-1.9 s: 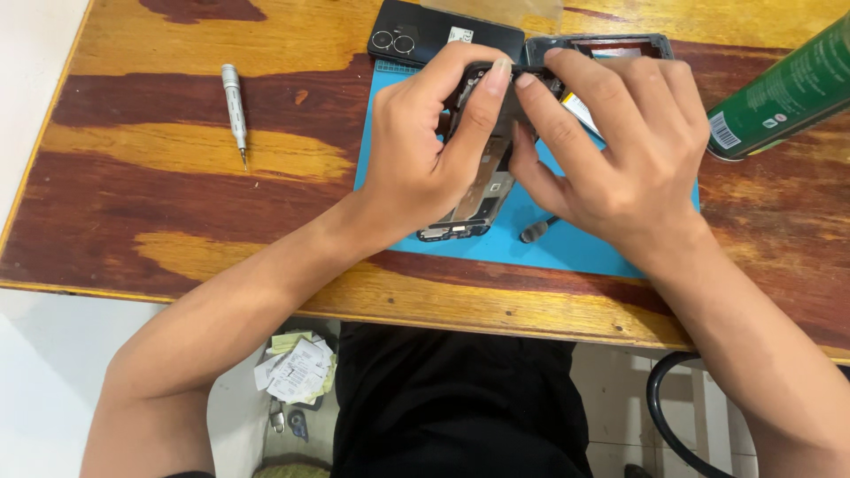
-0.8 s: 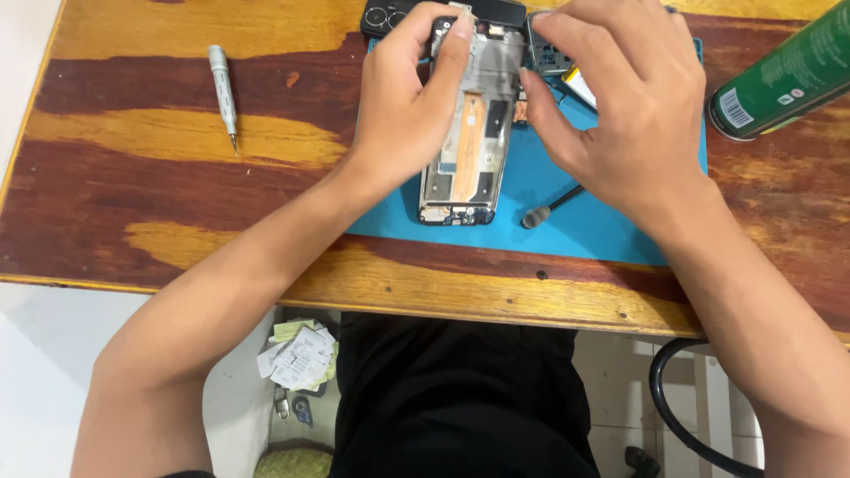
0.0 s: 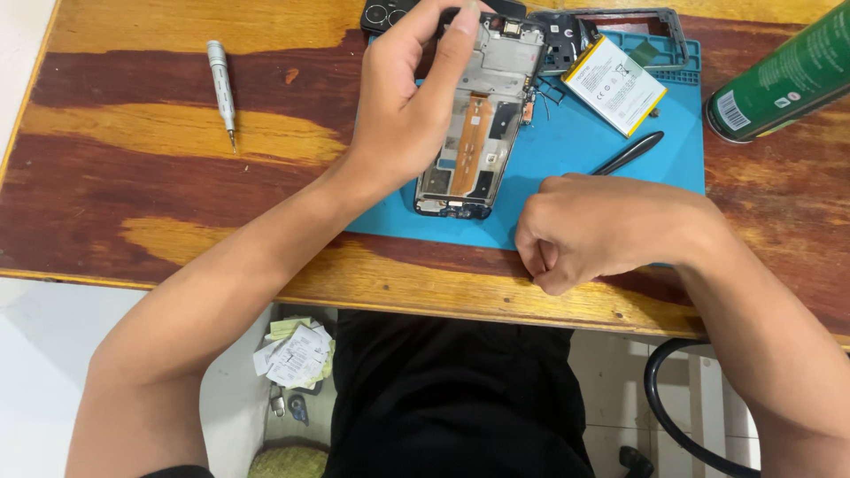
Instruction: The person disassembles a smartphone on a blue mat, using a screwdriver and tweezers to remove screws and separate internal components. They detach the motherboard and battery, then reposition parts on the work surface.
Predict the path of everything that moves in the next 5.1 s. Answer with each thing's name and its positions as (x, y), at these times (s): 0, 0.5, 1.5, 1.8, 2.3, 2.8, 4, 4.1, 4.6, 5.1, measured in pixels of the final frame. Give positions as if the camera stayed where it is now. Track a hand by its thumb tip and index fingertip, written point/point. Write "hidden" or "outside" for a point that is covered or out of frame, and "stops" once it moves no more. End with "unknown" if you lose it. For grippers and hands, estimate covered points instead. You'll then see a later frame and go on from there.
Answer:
phone midframe with orange flex cable: (475, 117) (477, 115) (380, 145) (468, 144) (482, 146) stops
tiny black phone component: (535, 280) (521, 219) (509, 129) (548, 73) (545, 55) (532, 62) (534, 63) stops
left hand: (470, 22)/(489, 36) (454, 14)/(475, 41) (429, 18)/(408, 84) (452, 19)/(480, 53) (508, 63)/(515, 42) (519, 79)/(521, 69) (512, 69)/(513, 75) (516, 73)/(516, 72) (521, 74)/(524, 69) (523, 73)/(527, 66)
right hand: (545, 293)/(542, 275) (540, 236)/(528, 220) (523, 137)/(527, 127) (558, 71)/(569, 66) (555, 60)/(561, 49) (538, 70)/(545, 55) (556, 68)/(558, 66) (563, 67)/(560, 67) (559, 79)/(555, 80) (560, 80)/(554, 82)

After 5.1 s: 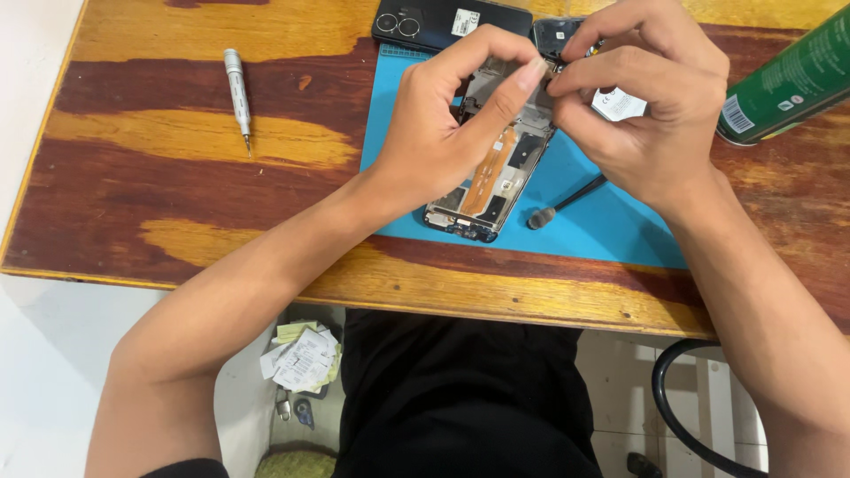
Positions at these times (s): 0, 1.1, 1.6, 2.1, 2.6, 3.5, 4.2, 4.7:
left hand: (535, 81)/(538, 75) (526, 75)/(522, 75) (533, 78)/(529, 76) (519, 76)/(525, 32) (523, 79)/(528, 51) (516, 60)/(519, 55) (513, 55)/(516, 52) (501, 47)/(515, 55)
right hand: (568, 89)/(563, 91) (552, 82)/(561, 76) (570, 78)/(568, 71) (572, 77)/(571, 68) (578, 76)/(573, 64) (568, 86)/(558, 72) (570, 82)/(559, 69) (566, 89)/(547, 78)

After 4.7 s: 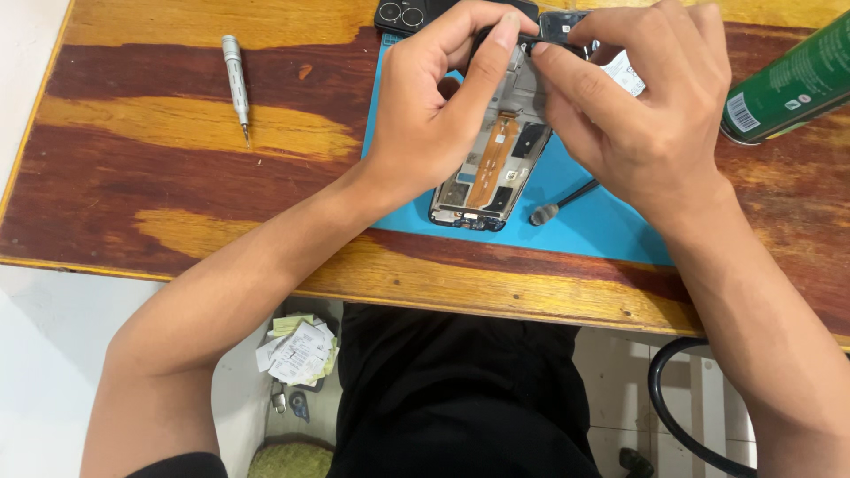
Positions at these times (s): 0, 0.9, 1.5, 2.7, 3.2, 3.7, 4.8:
phone midframe with orange flex cable: (494, 130) (503, 139) (489, 140) (498, 163) (498, 159) (481, 169) (465, 193)
black-handled cleaning brush: (590, 186) (590, 186) (590, 186) (627, 207) (649, 237) stops
left hand: (512, 36)/(526, 45) (524, 45)/(535, 33) (504, 38)/(505, 37) (505, 56)/(519, 66) (513, 60)/(522, 67) (496, 59)/(514, 72) (519, 95)/(521, 123)
right hand: (577, 82)/(559, 70) (577, 66)/(575, 58) (607, 203)/(604, 173) (581, 164)/(579, 148) (590, 173)/(581, 163) (574, 138)/(554, 115) (576, 106)/(593, 95)

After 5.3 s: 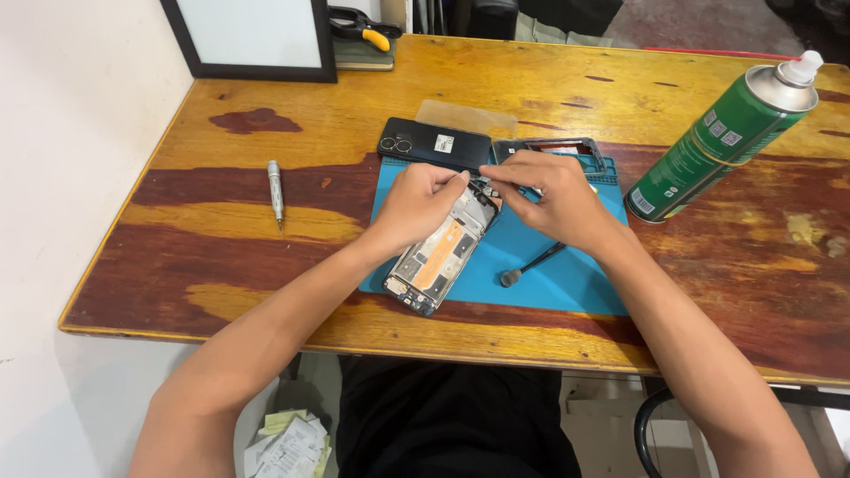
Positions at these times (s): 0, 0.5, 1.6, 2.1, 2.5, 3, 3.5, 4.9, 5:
left hand: (468, 176)/(465, 202) (467, 174)/(462, 203) (464, 170)/(462, 197) (465, 172)/(457, 197) (464, 171)/(464, 194) (468, 185)/(474, 182) (471, 188)/(478, 182) stops
right hand: (497, 188)/(482, 169) (495, 197)/(479, 175) (488, 201)/(467, 178) (486, 188)/(472, 163) (487, 192)/(468, 172) (486, 192)/(468, 171) (489, 189)/(472, 167) stops

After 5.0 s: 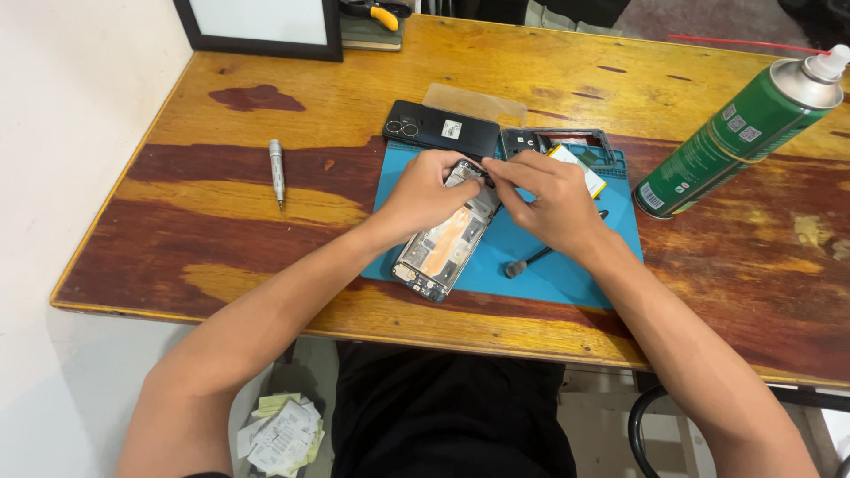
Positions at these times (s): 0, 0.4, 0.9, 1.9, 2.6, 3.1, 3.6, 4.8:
phone midframe with orange flex cable: (446, 232) (446, 231) (449, 230) (441, 220) (439, 222) (422, 233) (422, 247) (497, 206)
motherboard with copper shield: hidden hidden (496, 189) (496, 189) (496, 189) (496, 189) (487, 186) (513, 149)
left hand: (480, 183)/(489, 175) (477, 173)/(489, 171) (477, 162)/(484, 171) (451, 134)/(459, 145) (444, 130)/(458, 137) (443, 148)/(433, 165) (429, 179)/(422, 177) (450, 167)/(462, 169)
right hand: (497, 177)/(484, 160) (495, 177)/(483, 156) (520, 165)/(513, 149) unknown

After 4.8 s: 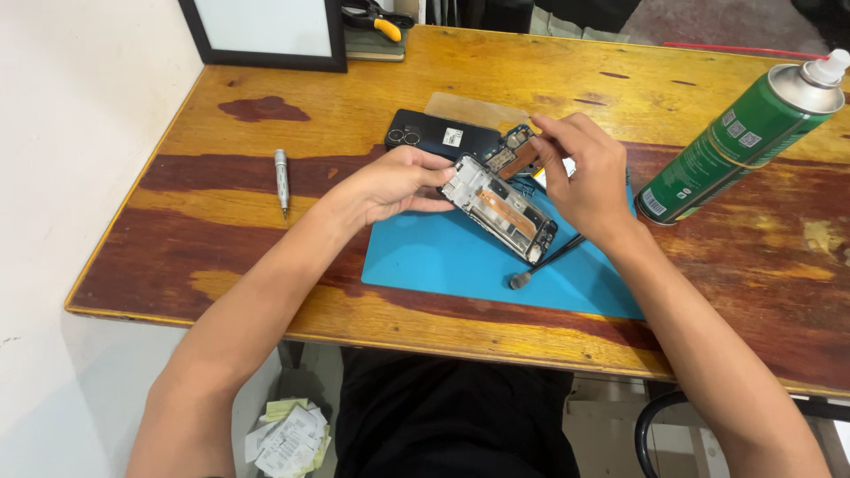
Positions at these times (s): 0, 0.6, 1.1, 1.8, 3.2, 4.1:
motherboard with copper shield: (513, 153) (491, 167) (469, 184) stops
left hand: (452, 171)/(464, 172) (459, 149)/(471, 165) (464, 155)/(473, 171) (467, 162)/(472, 171) (461, 153)/(474, 166) (465, 155)/(474, 167)
right hand: (534, 141)/(534, 119) (504, 170)/(504, 148) (474, 212)/(477, 193) (479, 222)/(498, 176) (467, 207)/(484, 150) (471, 212)/(491, 163)

